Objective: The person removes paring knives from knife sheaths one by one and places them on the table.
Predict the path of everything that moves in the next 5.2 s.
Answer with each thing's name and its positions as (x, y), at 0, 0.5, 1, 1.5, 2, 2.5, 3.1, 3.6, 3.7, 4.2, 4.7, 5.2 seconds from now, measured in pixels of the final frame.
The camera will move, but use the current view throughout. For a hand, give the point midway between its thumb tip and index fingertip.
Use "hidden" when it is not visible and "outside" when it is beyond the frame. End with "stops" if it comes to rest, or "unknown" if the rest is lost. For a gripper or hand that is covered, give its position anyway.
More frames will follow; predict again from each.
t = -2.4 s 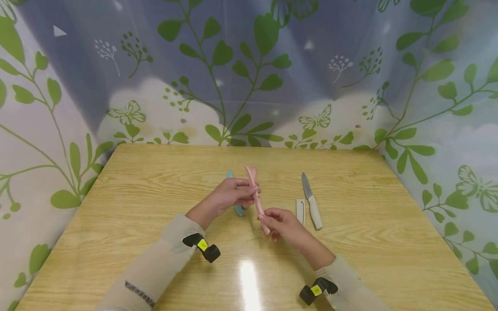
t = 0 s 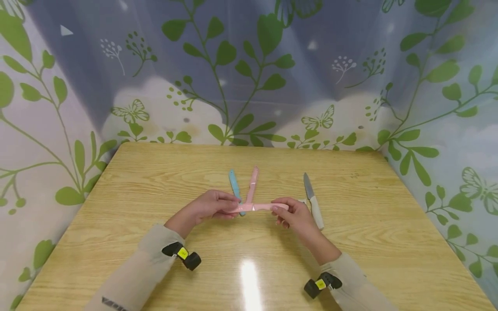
left hand: (239, 201) (237, 203) (236, 203) (236, 204) (234, 204) (234, 205) (234, 207) (233, 207) (233, 208) (228, 208) stops
right hand: (272, 202) (271, 202) (271, 203) (273, 204) (273, 203) (274, 204) (274, 205) (275, 205) (275, 205) (279, 206) (280, 206) (283, 204)

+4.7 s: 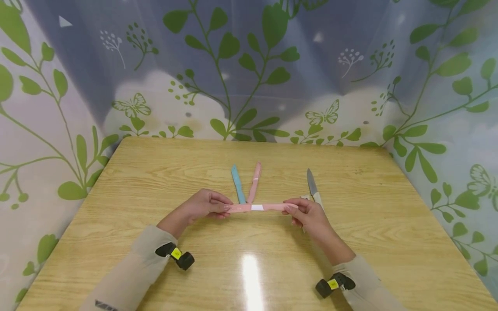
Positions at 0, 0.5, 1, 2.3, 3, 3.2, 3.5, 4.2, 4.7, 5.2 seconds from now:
pink paring knife with white blade: (269, 206) (272, 206) (277, 202) (289, 189) (303, 187) (298, 188) (301, 189) (296, 194) (291, 197) (291, 201)
pink knife sheath: (238, 208) (238, 208) (235, 205) (238, 200) (239, 197) (245, 198) (253, 201) (265, 206) (276, 207) (281, 209)
left hand: (231, 204) (231, 203) (228, 201) (235, 199) (241, 200) (247, 202) (253, 204) (266, 208) (274, 206) (279, 209)
right hand: (283, 202) (286, 201) (291, 199) (301, 196) (294, 195) (292, 198) (291, 199) (290, 202) (289, 205) (292, 209)

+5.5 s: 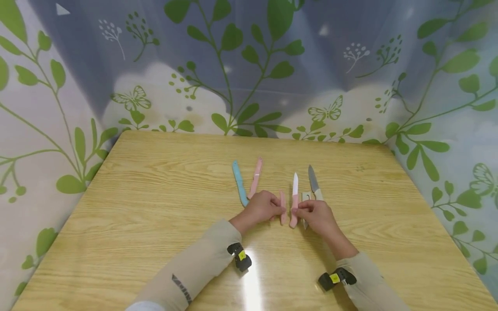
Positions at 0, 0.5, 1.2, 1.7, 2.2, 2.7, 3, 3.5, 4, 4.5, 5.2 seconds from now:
pink knife sheath: (283, 208) (284, 209) (282, 211) (281, 212) (281, 213) (284, 220) stops
left hand: (282, 208) (280, 210) (275, 210) (275, 211) (276, 208) (268, 195) (260, 187) (250, 177) (244, 171) (251, 173) (255, 175)
right hand: (293, 206) (292, 207) (291, 206) (291, 205) (291, 203) (281, 199) (272, 195) (261, 190) (254, 187) (257, 187) (258, 190)

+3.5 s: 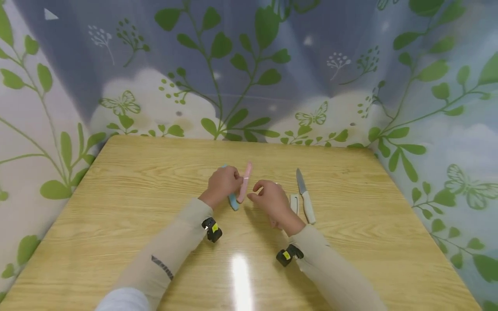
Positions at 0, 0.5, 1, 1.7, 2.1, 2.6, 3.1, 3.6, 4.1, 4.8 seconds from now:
pink knife sheath: (248, 170) (248, 170) (248, 170) (248, 170) (247, 170) (244, 170) (243, 169) (241, 166) (243, 161) (240, 160)

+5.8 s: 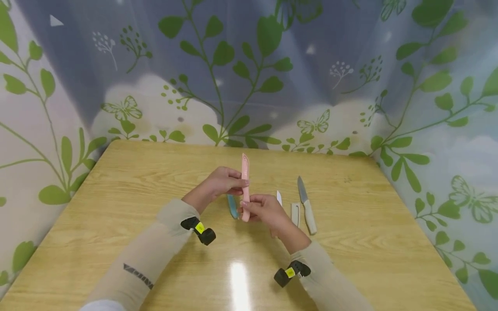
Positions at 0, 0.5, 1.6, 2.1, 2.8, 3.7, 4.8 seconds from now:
pink paring knife with white blade: (246, 194) (247, 196) (250, 200) (252, 200) (250, 201) (254, 203) (262, 202)
pink knife sheath: (245, 168) (247, 171) (227, 190) (233, 201) (231, 204) (225, 204) (221, 203)
left hand: (249, 181) (249, 181) (235, 189) (233, 198) (231, 201) (226, 201) (221, 201)
right hand: (242, 201) (242, 205) (258, 200) (261, 197) (260, 197) (264, 199) (271, 198)

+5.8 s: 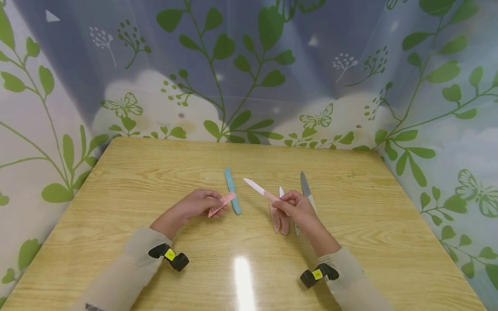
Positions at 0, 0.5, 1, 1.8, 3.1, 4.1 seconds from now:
pink paring knife with white blade: (268, 195) (272, 192) (278, 192) (271, 196) (268, 199) (260, 206)
pink knife sheath: (223, 203) (227, 200) (229, 201) (239, 202) (244, 205) (250, 214)
left hand: (225, 201) (228, 199) (230, 200) (238, 201) (244, 205) (249, 211)
right hand: (275, 199) (273, 196) (272, 197) (267, 203) (264, 207) (261, 211)

